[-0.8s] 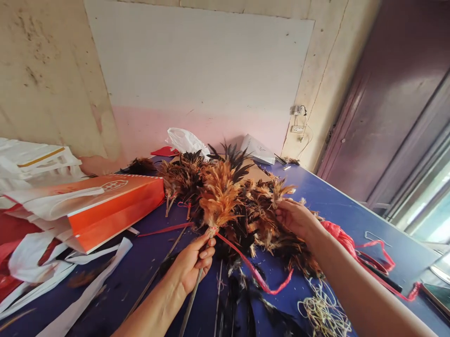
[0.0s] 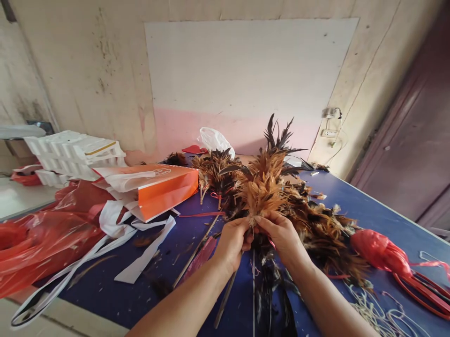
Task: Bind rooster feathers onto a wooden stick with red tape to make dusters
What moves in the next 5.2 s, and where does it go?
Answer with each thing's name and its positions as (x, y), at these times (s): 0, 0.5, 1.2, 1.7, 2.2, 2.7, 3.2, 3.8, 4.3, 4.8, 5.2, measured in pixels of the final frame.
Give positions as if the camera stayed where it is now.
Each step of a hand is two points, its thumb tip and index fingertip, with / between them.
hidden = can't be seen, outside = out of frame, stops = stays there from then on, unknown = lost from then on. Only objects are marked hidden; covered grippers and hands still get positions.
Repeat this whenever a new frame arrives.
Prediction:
rooster feather duster on wooden stick: (262, 192) (266, 190) (279, 192) (319, 213) (265, 181) (251, 177) (248, 183) (248, 185) (253, 178) (257, 182) (265, 186)
strip of red tape: (281, 253) (277, 251) hidden hidden (240, 197) (264, 217) (271, 224) (272, 226) (270, 228) (277, 231) (272, 250)
black and brown feather tuft: hidden hidden hidden hidden hidden hidden hidden hidden hidden (298, 193) (275, 202)
left hand: (257, 217)/(257, 226) (263, 219)/(261, 230) (250, 220)/(258, 222) (270, 245)/(277, 236) (248, 208)/(251, 215) (242, 213)/(239, 211) (242, 215)/(239, 213) (241, 216)/(238, 213) (244, 214)/(241, 214) (245, 215)/(250, 213) (253, 217)/(258, 217)
right hand: (258, 215)/(260, 224) (260, 216)/(263, 226) (258, 221)/(257, 235) (272, 224)/(272, 230) (320, 176)/(316, 174) (319, 209)/(321, 209) (316, 192)/(314, 192) (296, 206)/(296, 206) (252, 225)/(261, 232) (289, 203)/(289, 210) (264, 211)/(263, 217)

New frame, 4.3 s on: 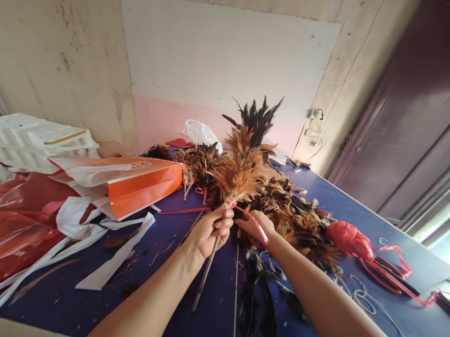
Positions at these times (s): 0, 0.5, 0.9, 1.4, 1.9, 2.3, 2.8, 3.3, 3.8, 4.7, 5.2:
rooster feather duster on wooden stick: (239, 173) (242, 177) (251, 181) (253, 182) (251, 183) (255, 182) (255, 184) (255, 182) (255, 182) (276, 189) (292, 191)
strip of red tape: (255, 223) (261, 226) (256, 244) (256, 246) (256, 252) (256, 254) (255, 255) (255, 255) (254, 256) (246, 287) (247, 277)
black and brown feather tuft: hidden (282, 188) (260, 197) (260, 200) (245, 199) (247, 199) (250, 200) (254, 197) (251, 194) hidden hidden
left hand: (229, 209)/(225, 210) (230, 210)/(234, 209) (238, 212)/(243, 212) (240, 214)/(243, 215) (238, 216)/(239, 217) (239, 215)/(238, 218) (241, 214)/(241, 220) (243, 213)/(243, 222) (245, 214)/(244, 223) (246, 229)/(252, 229) (249, 232)/(252, 239)
right hand: (237, 221)/(246, 227) (273, 198)/(273, 204) (249, 206)/(248, 212) (251, 206)/(254, 217) (245, 214)/(246, 218) (243, 216)/(243, 223) (245, 217)/(249, 228) (245, 216)/(247, 223) (246, 215)/(245, 222) (244, 222)/(248, 239) (244, 219)/(248, 235)

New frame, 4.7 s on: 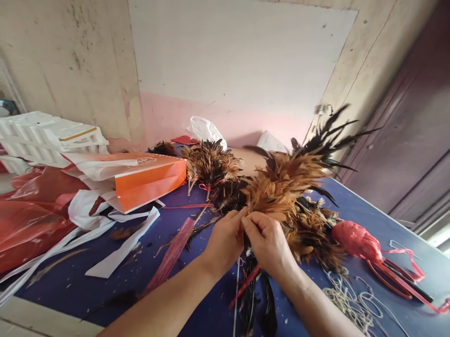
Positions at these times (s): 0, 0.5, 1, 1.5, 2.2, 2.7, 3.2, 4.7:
rooster feather duster on wooden stick: (280, 185) (297, 188) (272, 178) (289, 187) (284, 185) (258, 180) (249, 180) (258, 186)
strip of red tape: (246, 283) (247, 273) (184, 220) hidden hidden (246, 228) (248, 242) (265, 243)
left hand: (248, 225)/(254, 226) (251, 229)/(254, 235) (238, 206)/(240, 219) (248, 222)/(255, 233) (247, 220)/(253, 228) (245, 207)/(240, 215) (241, 206)/(236, 215) (239, 213)/(242, 216)
right hand: (246, 219)/(249, 236) (247, 216)/(250, 231) (246, 222)/(243, 232) (252, 220)/(252, 234) (251, 218)/(253, 228) (251, 217)/(250, 224) (251, 224)/(249, 232) (312, 211)/(309, 211)

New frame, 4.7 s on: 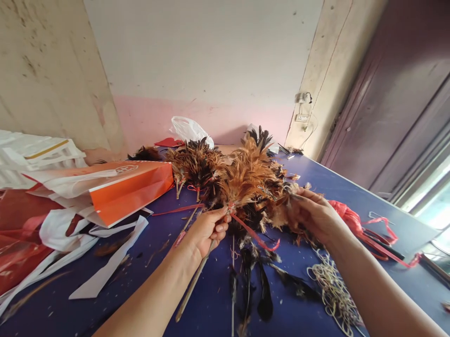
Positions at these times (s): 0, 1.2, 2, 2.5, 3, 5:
rooster feather duster on wooden stick: (243, 180) (262, 177) (254, 181) (264, 179) (258, 178) (266, 177)
fluffy brown feather tuft: (283, 208) (243, 196) hidden hidden hidden hidden
left hand: (227, 209)/(230, 211) (243, 218)/(241, 229) (240, 210)/(239, 221) (243, 217)/(243, 223) (238, 211)/(240, 220) (236, 213)/(234, 226)
right hand: (294, 197)/(292, 198) (241, 217)/(243, 221) (242, 208)/(243, 218) (244, 210)/(251, 220) (241, 211)/(239, 225) unknown

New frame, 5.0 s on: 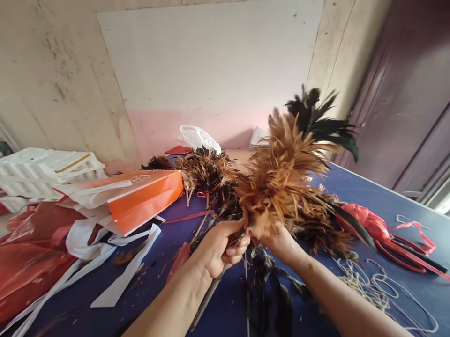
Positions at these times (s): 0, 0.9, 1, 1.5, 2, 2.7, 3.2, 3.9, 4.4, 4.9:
rooster feather duster on wooden stick: (276, 183) (265, 191) (261, 190) (249, 185) (252, 190) (250, 188) (251, 191) (270, 192) (272, 189) (251, 185)
strip of red tape: hidden (276, 296) (276, 292) (265, 243) (245, 253) (254, 272) (284, 273) (279, 272) (279, 267) (272, 266)
dark-tipped brown feather tuft: hidden hidden hidden hidden hidden (269, 202) (267, 202) (279, 203) hidden hidden
left hand: (247, 221)/(246, 235) (253, 223)/(247, 232) (252, 222)/(247, 230) (241, 219)/(242, 218) (246, 222)/(245, 222) (250, 221)/(247, 223) (251, 222)/(249, 221) (258, 227)/(259, 228) (257, 228)/(257, 226) (242, 219)/(244, 216)

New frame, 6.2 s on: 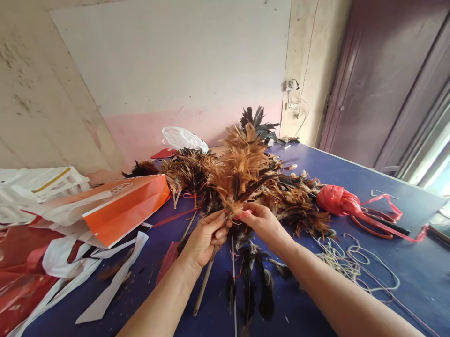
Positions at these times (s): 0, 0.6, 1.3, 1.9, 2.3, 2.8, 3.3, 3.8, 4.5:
rooster feather duster on wooden stick: (238, 176) (231, 179) (211, 176) (206, 157) (190, 166) (219, 166) (218, 177) (221, 176) (230, 181)
strip of red tape: hidden (234, 253) (236, 229) (234, 236) (231, 207) (242, 229) (241, 227) (240, 244) (230, 245)
pale downy brown feather: hidden hidden hidden hidden hidden (263, 195) (269, 189) (236, 208) (239, 206)
left hand: (227, 216)/(231, 215) (227, 214)/(230, 214) (211, 209)/(213, 205) (209, 211)/(205, 213) (200, 204)/(200, 198) (216, 212)/(216, 210) (217, 213)/(217, 209) (222, 214)/(221, 210) (230, 216)/(231, 211)
right hand: (239, 212)/(235, 214) (241, 218)/(233, 216) (254, 204)/(253, 203) (288, 194)/(287, 194) (286, 211)/(280, 211) (264, 193)/(263, 195) (276, 187)/(281, 188) (243, 206)/(247, 206) (237, 216)/(233, 221)

